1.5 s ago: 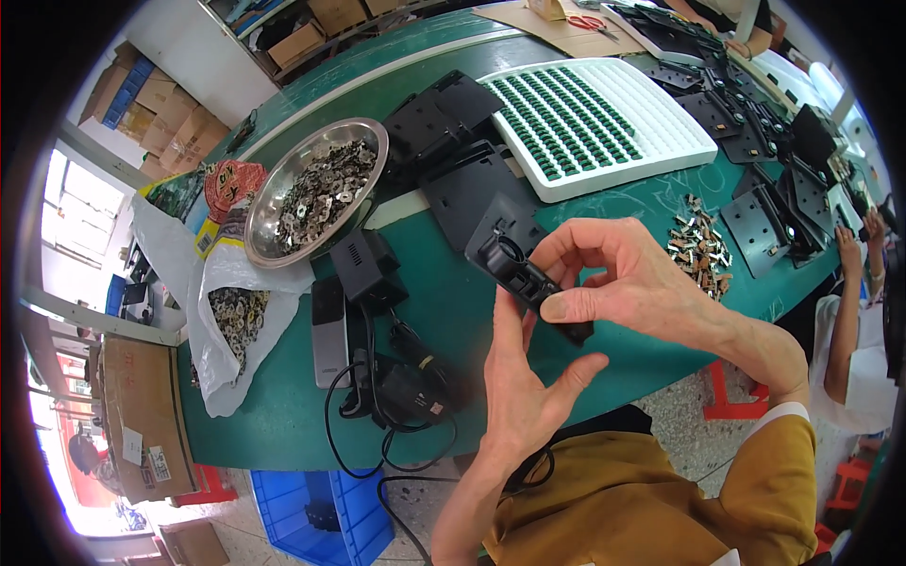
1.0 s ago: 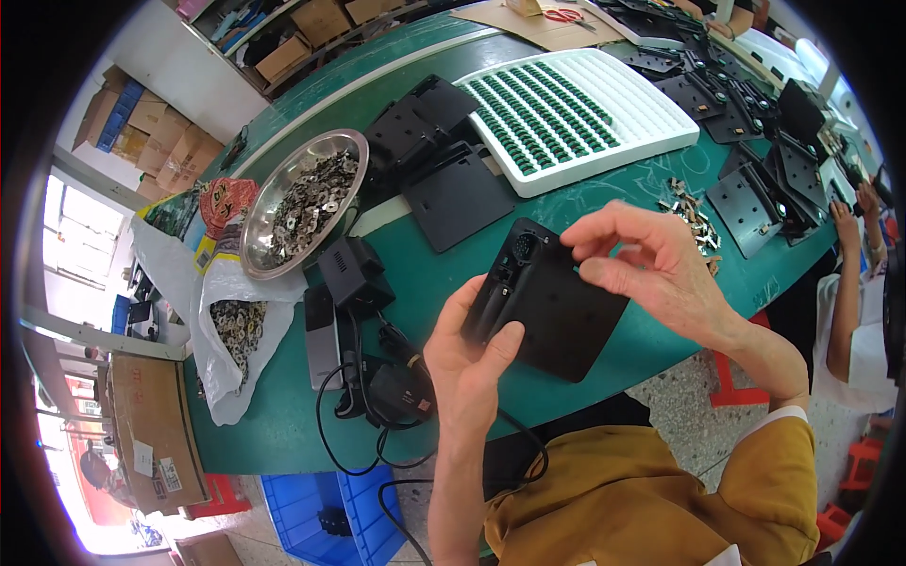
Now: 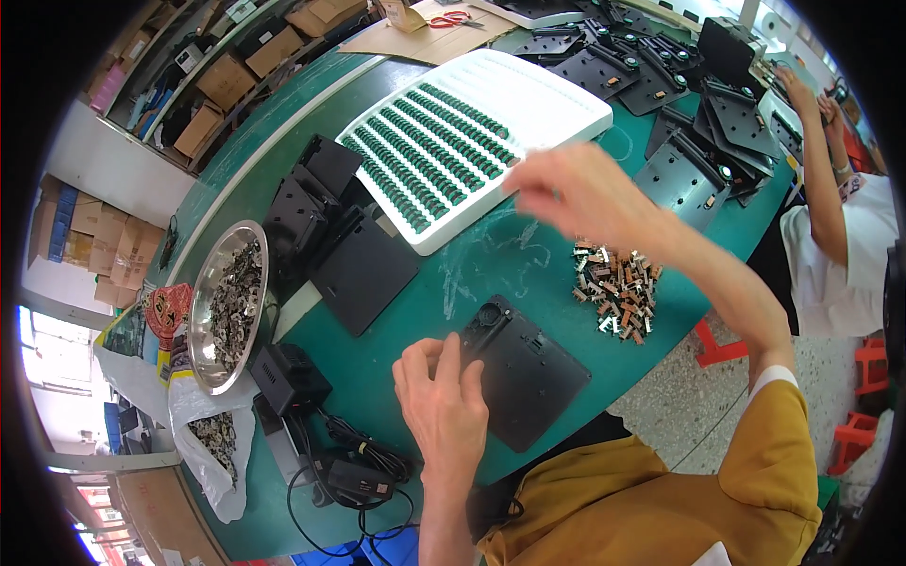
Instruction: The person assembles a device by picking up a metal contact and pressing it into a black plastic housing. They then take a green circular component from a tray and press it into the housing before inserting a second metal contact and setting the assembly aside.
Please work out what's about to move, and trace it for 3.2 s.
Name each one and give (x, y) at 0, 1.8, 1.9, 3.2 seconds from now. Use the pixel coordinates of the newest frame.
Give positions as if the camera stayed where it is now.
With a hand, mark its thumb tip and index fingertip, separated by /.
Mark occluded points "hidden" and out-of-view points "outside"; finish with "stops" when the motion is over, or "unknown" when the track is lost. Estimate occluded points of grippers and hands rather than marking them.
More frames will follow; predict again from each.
right hand: (528, 206)/(522, 195) (520, 320)/(506, 293) stops

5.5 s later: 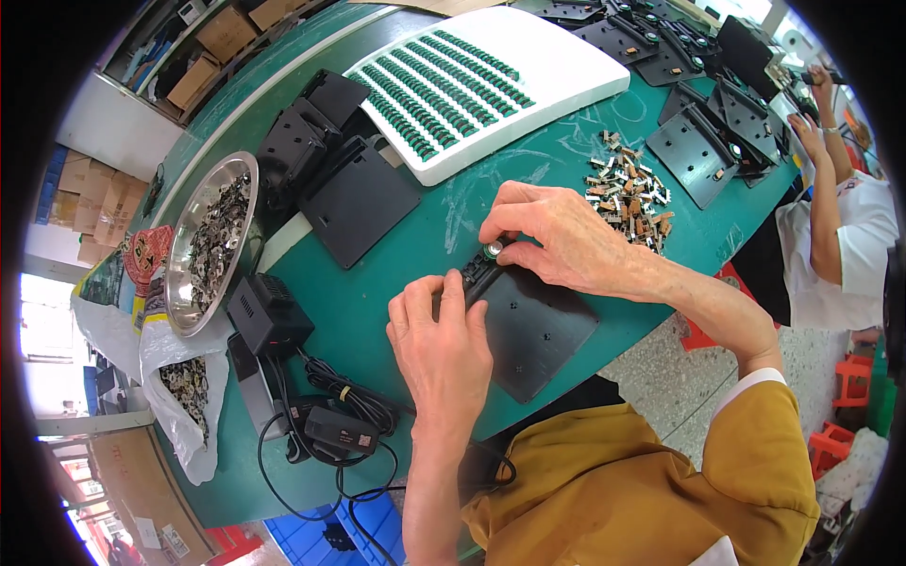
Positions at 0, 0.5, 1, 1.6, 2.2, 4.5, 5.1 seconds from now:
small metal contact: hidden hidden hidden hidden hidden (570, 156) (551, 227)
right hand: (508, 256)/(494, 239) (505, 240)/(494, 230) (499, 255)/(496, 244) (522, 217)/(517, 205) (587, 185)/(581, 176) (575, 159)/(567, 153) (557, 218)/(534, 216)

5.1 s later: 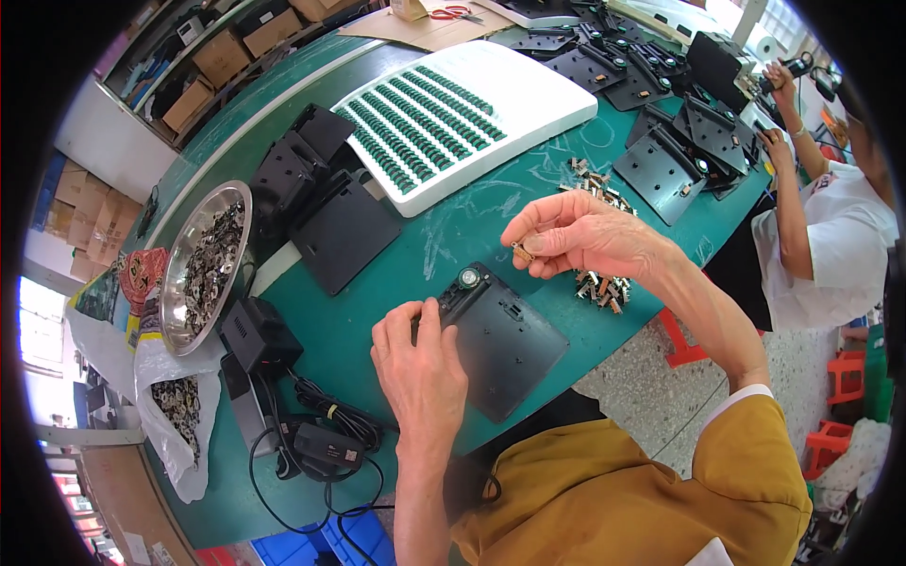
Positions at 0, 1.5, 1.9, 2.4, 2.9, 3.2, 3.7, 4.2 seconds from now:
small metal contact: (522, 252) (520, 285) (522, 306) (522, 312) (518, 315) (520, 315) (519, 310) hidden
right hand: (528, 243)/(507, 242) (527, 295)/(504, 281) (528, 320)/(516, 303) (528, 326)/(516, 312) (530, 313)/(522, 308) (530, 312)/(526, 310) (532, 313)/(524, 303) (536, 318)/(528, 311)

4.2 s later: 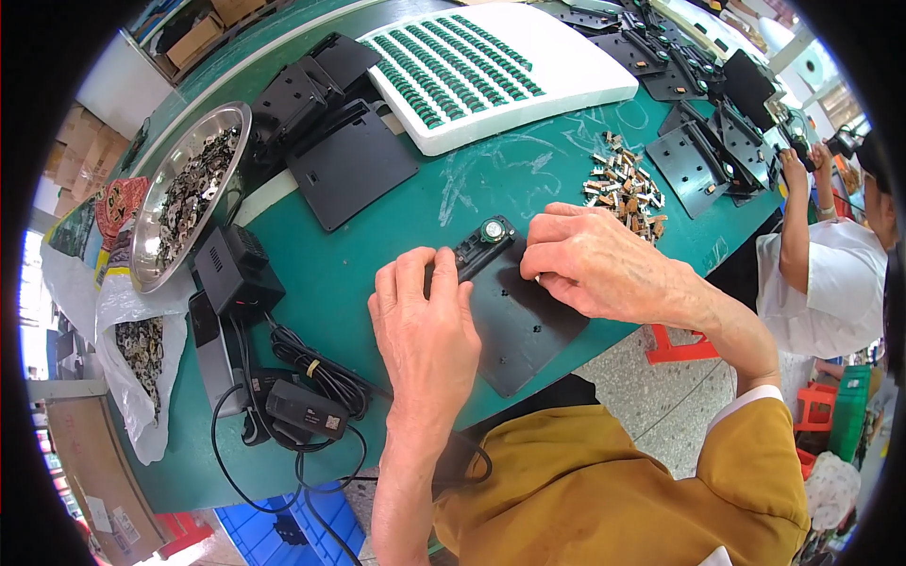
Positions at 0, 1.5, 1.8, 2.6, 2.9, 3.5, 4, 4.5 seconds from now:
black plastic housing: (518, 307) hidden (514, 321) (513, 323) (508, 324) (493, 307) (700, 195) (737, 175)
green circular component: (493, 229) (493, 229) (493, 229) (493, 229) (493, 229) (473, 220) (731, 138) (766, 143)
small metal contact: hidden (537, 272) (535, 290) (527, 294) (528, 295) (511, 275) (734, 190) (764, 181)
right hand: (553, 286)/(546, 278) (559, 283)/(552, 271) (568, 282)/(564, 269) (538, 301)/(541, 277) (538, 291)/(541, 274) (551, 306)/(524, 261) (743, 226)/(735, 190) (769, 209)/(766, 189)

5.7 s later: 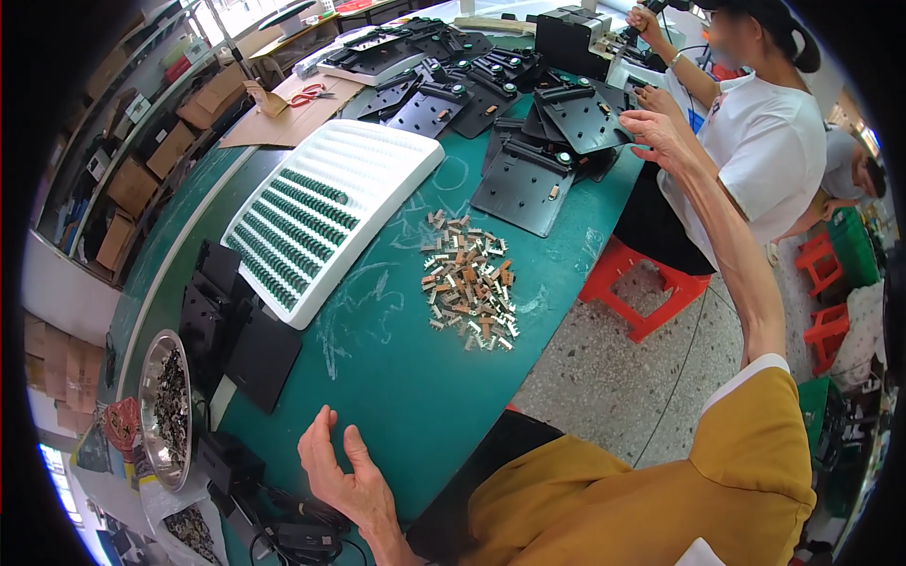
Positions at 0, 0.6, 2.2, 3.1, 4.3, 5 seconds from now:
black plastic housing: (260, 358) (260, 358) (275, 388) (306, 408) (408, 397) (413, 396)
left hand: (348, 431)/(325, 411) (388, 418)/(368, 396) (373, 420)/(355, 405) (321, 437)/(283, 412) (366, 401)/(351, 378) (368, 404)/(352, 381)
right hand: (620, 119)/(620, 116) (362, 308)/(324, 286) (279, 358)/(254, 325) (323, 356)/(304, 332) (355, 180)/(346, 177) (345, 186)/(351, 182)

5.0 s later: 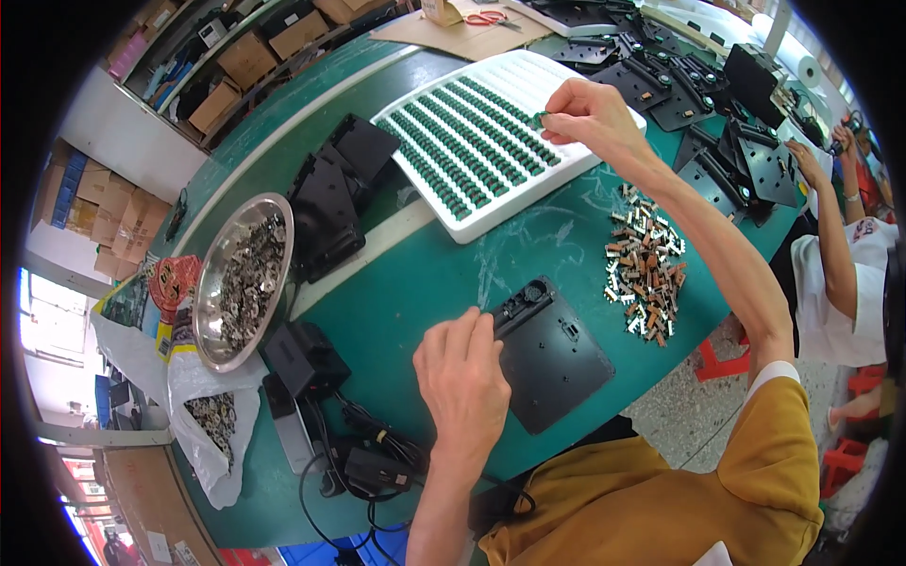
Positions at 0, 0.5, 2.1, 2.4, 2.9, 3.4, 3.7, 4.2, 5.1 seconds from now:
green circular component: (539, 120) (537, 288) (529, 294) stops
right hand: (543, 122)/(547, 121) (551, 305)/(530, 281) (539, 297)/(533, 287) (542, 284)/(530, 277) (539, 299)/(530, 284) (537, 295)/(529, 285) (542, 288)/(526, 280) (603, 261)/(586, 246) (590, 317)/(574, 301)

